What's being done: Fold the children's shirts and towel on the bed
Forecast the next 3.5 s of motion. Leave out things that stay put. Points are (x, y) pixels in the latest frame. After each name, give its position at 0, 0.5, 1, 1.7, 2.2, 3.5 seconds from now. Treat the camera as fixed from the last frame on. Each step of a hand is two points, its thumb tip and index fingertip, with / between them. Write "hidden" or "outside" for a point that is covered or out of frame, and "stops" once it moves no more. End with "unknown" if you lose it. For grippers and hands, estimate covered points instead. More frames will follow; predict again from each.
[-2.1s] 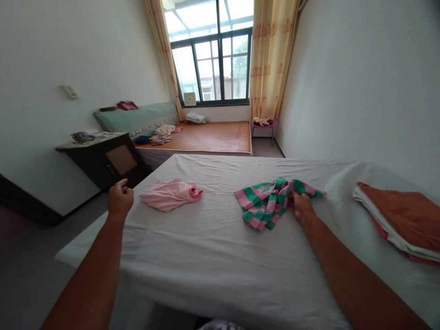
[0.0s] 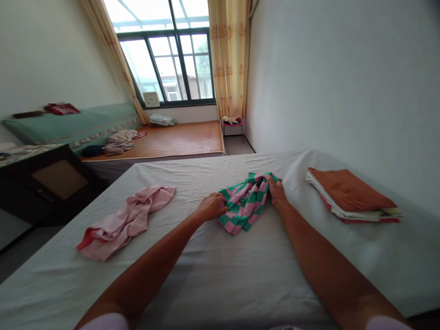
green and pink striped shirt: (245, 202) (245, 200) (219, 204) (214, 201) (211, 212) (240, 205)
left hand: (226, 208)/(227, 204) (218, 193)/(217, 196) (197, 186)/(198, 180) (173, 199)/(178, 201) (184, 204)/(185, 195) (183, 197)/(185, 191)
right hand: (267, 177)/(267, 181) (267, 177)/(266, 180) (250, 186)/(249, 181) (257, 216)/(254, 217) (243, 201)/(240, 193) (263, 164)/(268, 158)

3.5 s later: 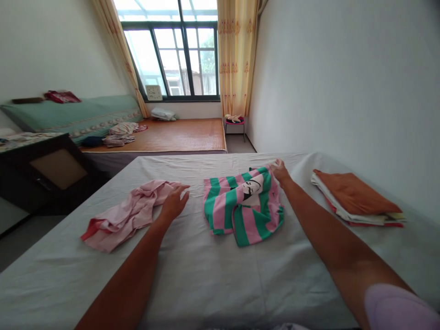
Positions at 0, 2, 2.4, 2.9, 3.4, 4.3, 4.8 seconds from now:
green and pink striped shirt: (244, 204) (239, 200) (237, 198) (236, 197) (225, 187) (235, 205) (228, 189)
left hand: (189, 192)/(190, 186) (188, 193)/(193, 193) (197, 189)/(196, 186) (201, 178)/(205, 176) (194, 190)/(196, 186) (184, 238)/(190, 238) (193, 186)/(191, 188)
right hand: (270, 163)/(275, 158) (279, 187)/(274, 187) (278, 185)/(278, 180) (264, 174)/(260, 171) (260, 183)/(263, 183) (303, 237)/(289, 235) (266, 178)/(267, 185)

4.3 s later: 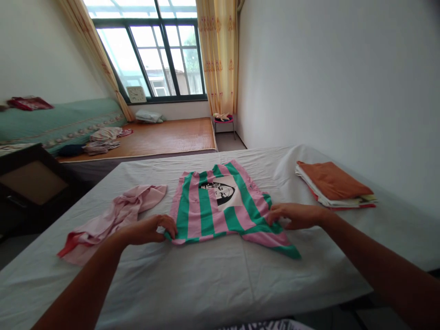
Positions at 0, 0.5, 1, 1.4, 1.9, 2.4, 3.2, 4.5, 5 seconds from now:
green and pink striped shirt: (221, 204) (215, 188) (214, 189) (219, 193) (217, 193) (217, 193) (212, 194) (214, 191) (218, 190)
left hand: (170, 242)/(176, 241) (178, 188)/(177, 191) (182, 201)/(184, 196) (179, 211)/(180, 209) (200, 205)/(207, 204) (211, 214)/(217, 211) (234, 194)/(238, 193) (228, 205)/(233, 195) (225, 203)/(231, 197)
right hand: (286, 227)/(274, 226) (251, 174)/(252, 181) (256, 185)/(251, 181) (262, 185)/(263, 185) (235, 182)/(232, 177) (239, 181)/(234, 178) (249, 184)/(247, 183) (230, 177)/(233, 174) (243, 169)/(246, 166)

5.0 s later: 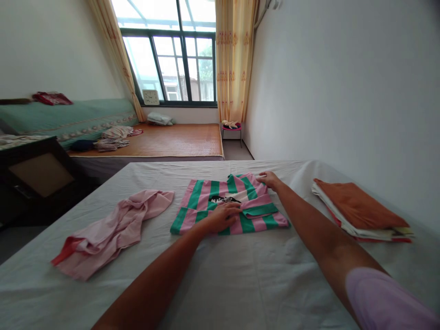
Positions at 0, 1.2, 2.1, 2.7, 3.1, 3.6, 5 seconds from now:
green and pink striped shirt: (227, 202) (224, 207) (225, 212) stops
left hand: (237, 218)/(244, 213) (195, 182)/(198, 179) (187, 207)/(196, 203) (188, 205)/(193, 203) (188, 206)/(193, 203) (188, 206)/(193, 203) (244, 209)/(247, 205)
right hand: (255, 181)/(259, 179) (246, 172)/(246, 169) (262, 219)/(251, 201) (272, 223)/(264, 221) (265, 188)/(253, 187) (275, 185)/(276, 186) (265, 194)/(268, 197)

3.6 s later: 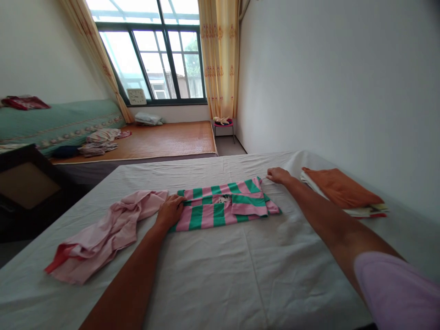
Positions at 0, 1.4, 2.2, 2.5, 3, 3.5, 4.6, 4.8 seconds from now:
left hand: (182, 203)/(187, 201) (237, 201)/(239, 197) (244, 213)/(245, 199) (243, 213)/(245, 199) (214, 200)/(212, 194) (175, 197)/(180, 190) (183, 198)/(179, 186) (187, 190)/(191, 185)
right hand: (266, 176)/(267, 178) (257, 185)/(259, 188) (242, 206)/(240, 193) (253, 195)/(252, 187) (255, 196)/(254, 188) (255, 196)/(254, 189) (256, 195)/(254, 188) (272, 183)/(266, 180)

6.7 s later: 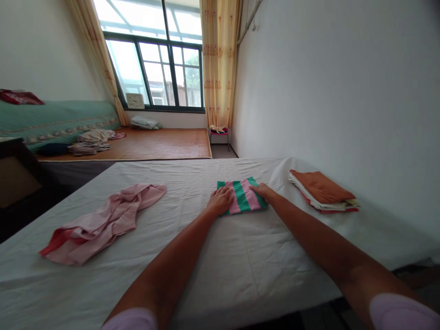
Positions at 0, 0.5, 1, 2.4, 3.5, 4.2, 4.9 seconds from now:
green and pink striped shirt: (242, 196) (273, 170) hidden (330, 187) stops
pink shirt with red collar: (104, 223) (104, 223) (104, 223) (129, 217) (214, 185) (219, 200) (187, 254)
left hand: (234, 196)/(234, 190) (225, 188)/(225, 184) (226, 190)/(226, 186) (159, 193)/(155, 198) unknown
right hand: (248, 187)/(248, 189) (282, 159)/(281, 156) unknown

